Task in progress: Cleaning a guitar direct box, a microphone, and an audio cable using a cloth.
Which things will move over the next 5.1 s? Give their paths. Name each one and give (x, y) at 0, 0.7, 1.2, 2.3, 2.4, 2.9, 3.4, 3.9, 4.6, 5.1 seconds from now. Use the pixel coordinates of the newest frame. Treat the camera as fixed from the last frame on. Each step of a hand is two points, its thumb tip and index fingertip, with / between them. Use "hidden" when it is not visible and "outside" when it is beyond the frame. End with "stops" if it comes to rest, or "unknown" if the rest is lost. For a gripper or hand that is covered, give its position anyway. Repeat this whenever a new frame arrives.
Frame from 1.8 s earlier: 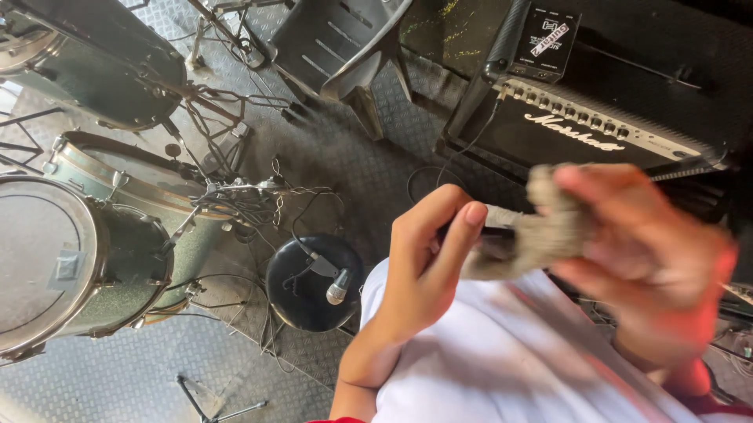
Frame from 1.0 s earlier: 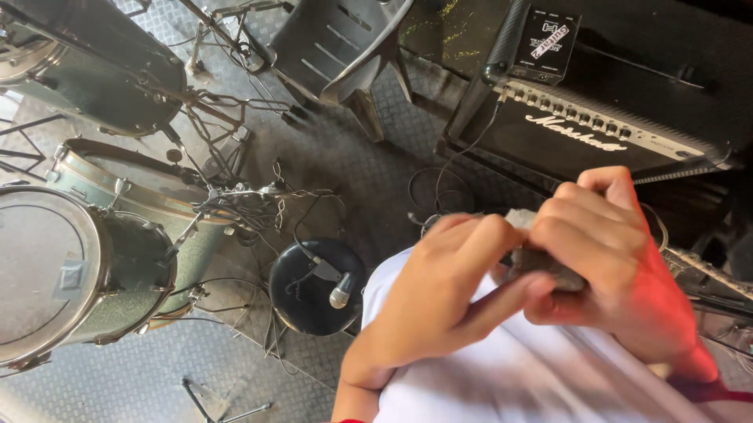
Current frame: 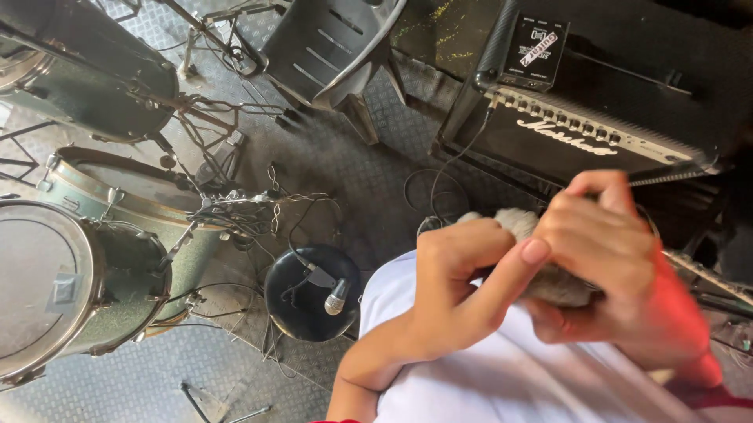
grey cleaning cloth: (535, 261) (698, 251) (726, 261) (688, 247) (685, 249) (665, 258) (663, 235) (629, 243) (669, 293) (667, 248)
black audio cable: (485, 273) (673, 254) (722, 278) (640, 269) (682, 260) (651, 268) (629, 252) (649, 263) (664, 310) (673, 265)
left hand: (539, 253)/(510, 286) (667, 238)/(651, 262) (732, 283)/(722, 289) (696, 261)/(687, 286) (678, 261)/(671, 290) (643, 261)/(632, 274) (680, 256)/(661, 264) (640, 272)/(635, 284) (659, 266)/(652, 321) (676, 270)/(666, 300)
right hand: (517, 296)/(529, 269) (683, 280)/(703, 260) (717, 296)/(722, 264) (671, 281)/(664, 244) (661, 287)/(654, 246) (637, 279)/(658, 255) (645, 248)/(661, 215) (620, 271)/(637, 238) (654, 323)/(644, 290) (743, 273)/(738, 233)

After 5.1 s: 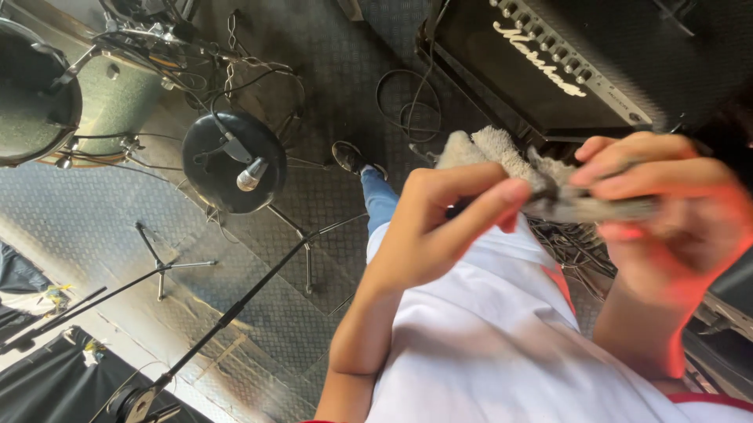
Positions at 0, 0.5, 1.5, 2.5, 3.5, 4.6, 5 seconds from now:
grey cleaning cloth: (547, 186) (553, 197) (433, 82) (427, 113) (458, 142) (396, 158) (420, 168)
black audio cable: (535, 200) (518, 196) (372, 111) (371, 137) (434, 155) (370, 206) (369, 189)
left hand: (520, 196)/(509, 234) (496, 190)/(487, 229) (245, 12)/(347, 143) (377, 116)/(382, 170) (413, 134)/(413, 170) (362, 152)/(360, 194) (392, 167)/(371, 182)
right hand: (606, 226)/(624, 183) (564, 225)/(571, 164) (429, 137)/(451, 95) (381, 159)/(433, 120) (436, 177)/(460, 150) (367, 207)/(386, 187) (397, 195)/(419, 184)

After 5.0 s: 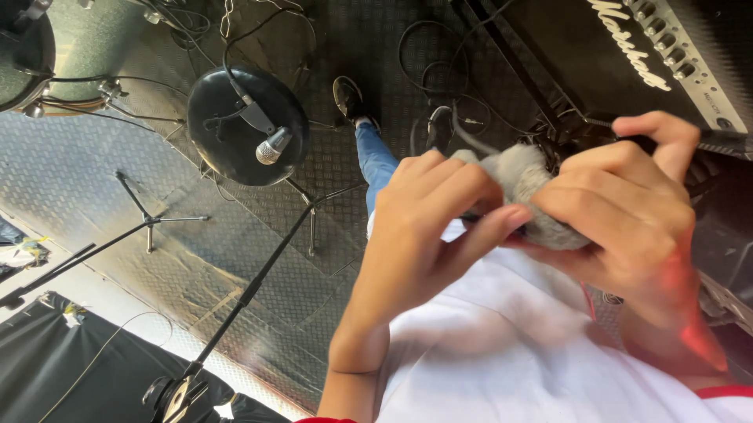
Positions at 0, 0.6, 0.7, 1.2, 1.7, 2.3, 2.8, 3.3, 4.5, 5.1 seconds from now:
grey cleaning cloth: (529, 194) (579, 209) (584, 231) (575, 217) (537, 188) (546, 226) (629, 222) (648, 200) (550, 238) (597, 223)
black audio cable: (473, 217) (530, 218) (536, 241) (528, 239) (521, 245) (538, 284) (587, 260) (555, 257) (555, 278) (566, 270)
left hand: (525, 208)/(490, 219) (519, 205)/(490, 198) (553, 220)/(514, 243) (495, 206)/(461, 227) (507, 247)/(459, 270) (530, 259)/(486, 302) (622, 285)/(570, 265) (454, 243)/(440, 252) (525, 283)/(463, 313) (617, 292)/(559, 298)
right hand: (494, 220)/(526, 213) (521, 240)/(567, 225) (518, 234)/(563, 231) (551, 267)/(584, 248) (526, 254)/(545, 224) (531, 293)/(543, 253) (594, 285)/(620, 259) (652, 274)/(669, 257) (549, 289)/(565, 265) (561, 285)/(595, 276)

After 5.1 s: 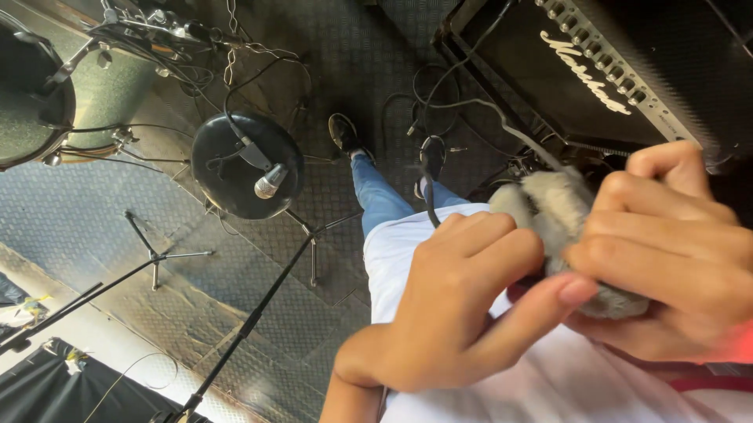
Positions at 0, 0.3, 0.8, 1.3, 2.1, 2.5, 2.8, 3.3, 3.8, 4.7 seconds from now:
grey cleaning cloth: (562, 233) (522, 255) (584, 229) (601, 250) (613, 273) (587, 253) (620, 214) (581, 247) (644, 226) (608, 237)
black audio cable: (535, 276) (498, 305) (542, 259) (504, 296) (552, 354) (599, 320) (531, 290) (581, 301) (571, 293) (571, 279)
left hand: (573, 292)/(527, 301) (468, 280)/(441, 325) (531, 268)/(516, 250) (364, 272)/(394, 308) (468, 357)/(414, 381) (635, 358)/(561, 358) (411, 296)/(392, 336) (632, 312)/(556, 325) (461, 265)/(419, 312) (539, 263)/(499, 276)
right hand: (536, 291)/(564, 281) (527, 313)/(540, 281) (558, 282)/(580, 262) (604, 307)/(625, 291) (621, 255)/(570, 230) (595, 329)/(598, 308) (602, 259)/(632, 244) (575, 316)/(597, 296) (590, 244)/(593, 242) (598, 295)/(604, 278)

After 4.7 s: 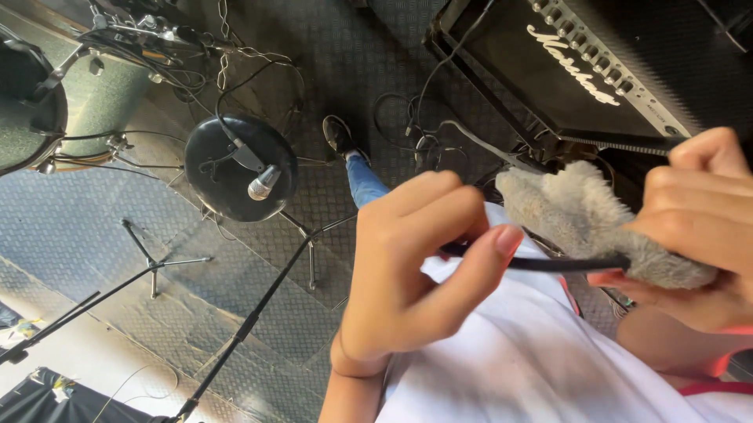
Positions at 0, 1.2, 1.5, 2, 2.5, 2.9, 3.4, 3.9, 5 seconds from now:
grey cleaning cloth: (594, 223) (618, 225) (602, 211) (650, 205) (641, 234) (515, 214) (484, 212) (481, 160) (525, 200)
black audio cable: (559, 264) (536, 236) (502, 218) (573, 243) (503, 254) (493, 266) (455, 252) (468, 242) (462, 56)
left hand: (524, 247)/(486, 262) (477, 231)/(442, 255) (421, 199)/(408, 230) (479, 290)/(540, 257) (506, 316)/(563, 230) (497, 327)/(519, 183) (468, 328)/(441, 201) (434, 364)/(408, 233) (421, 180)/(374, 130)
right hand: (587, 281)/(592, 263) outside/(689, 170) (539, 240)/(538, 217) (651, 269)/(635, 227) (675, 313)/(703, 230) (501, 291)/(523, 273) (504, 202)/(484, 207) (553, 112)/(517, 133) (523, 197)/(517, 159)

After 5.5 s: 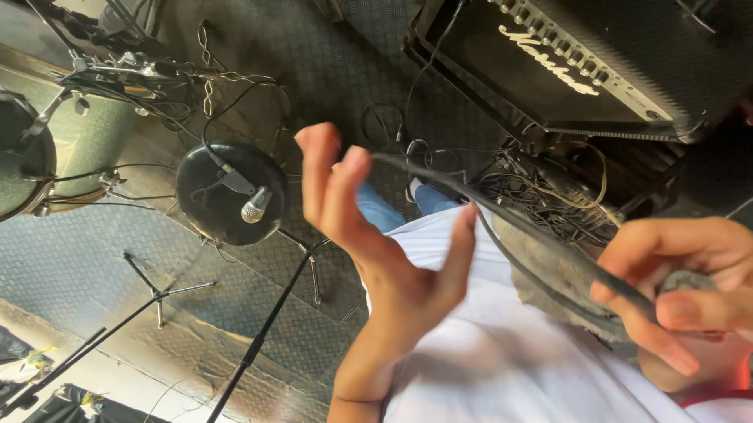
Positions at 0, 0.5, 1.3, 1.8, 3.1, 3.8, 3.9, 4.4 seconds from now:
grey cleaning cloth: (576, 282) (598, 237) (600, 225) (528, 203) (565, 198) (503, 208) (506, 226) (471, 203)
black audio cable: (518, 223) (580, 259) (555, 254) (505, 265) (499, 197) (451, 181) (445, 201) (447, 240)
left hand: (470, 204)/(360, 154) (531, 304)/(550, 282) (512, 319)/(540, 316) (508, 284)/(525, 283) (481, 319)/(512, 203) (458, 209)/(460, 162) (467, 230)/(405, 184) (477, 237)/(472, 242)
right hand: (663, 314)/(600, 289) (680, 265)/(621, 248) (695, 178)/(671, 158) (550, 339)/(569, 318) (636, 256)/(597, 196) (498, 238)/(487, 191) (523, 255)/(486, 208) (531, 202)/(472, 221)

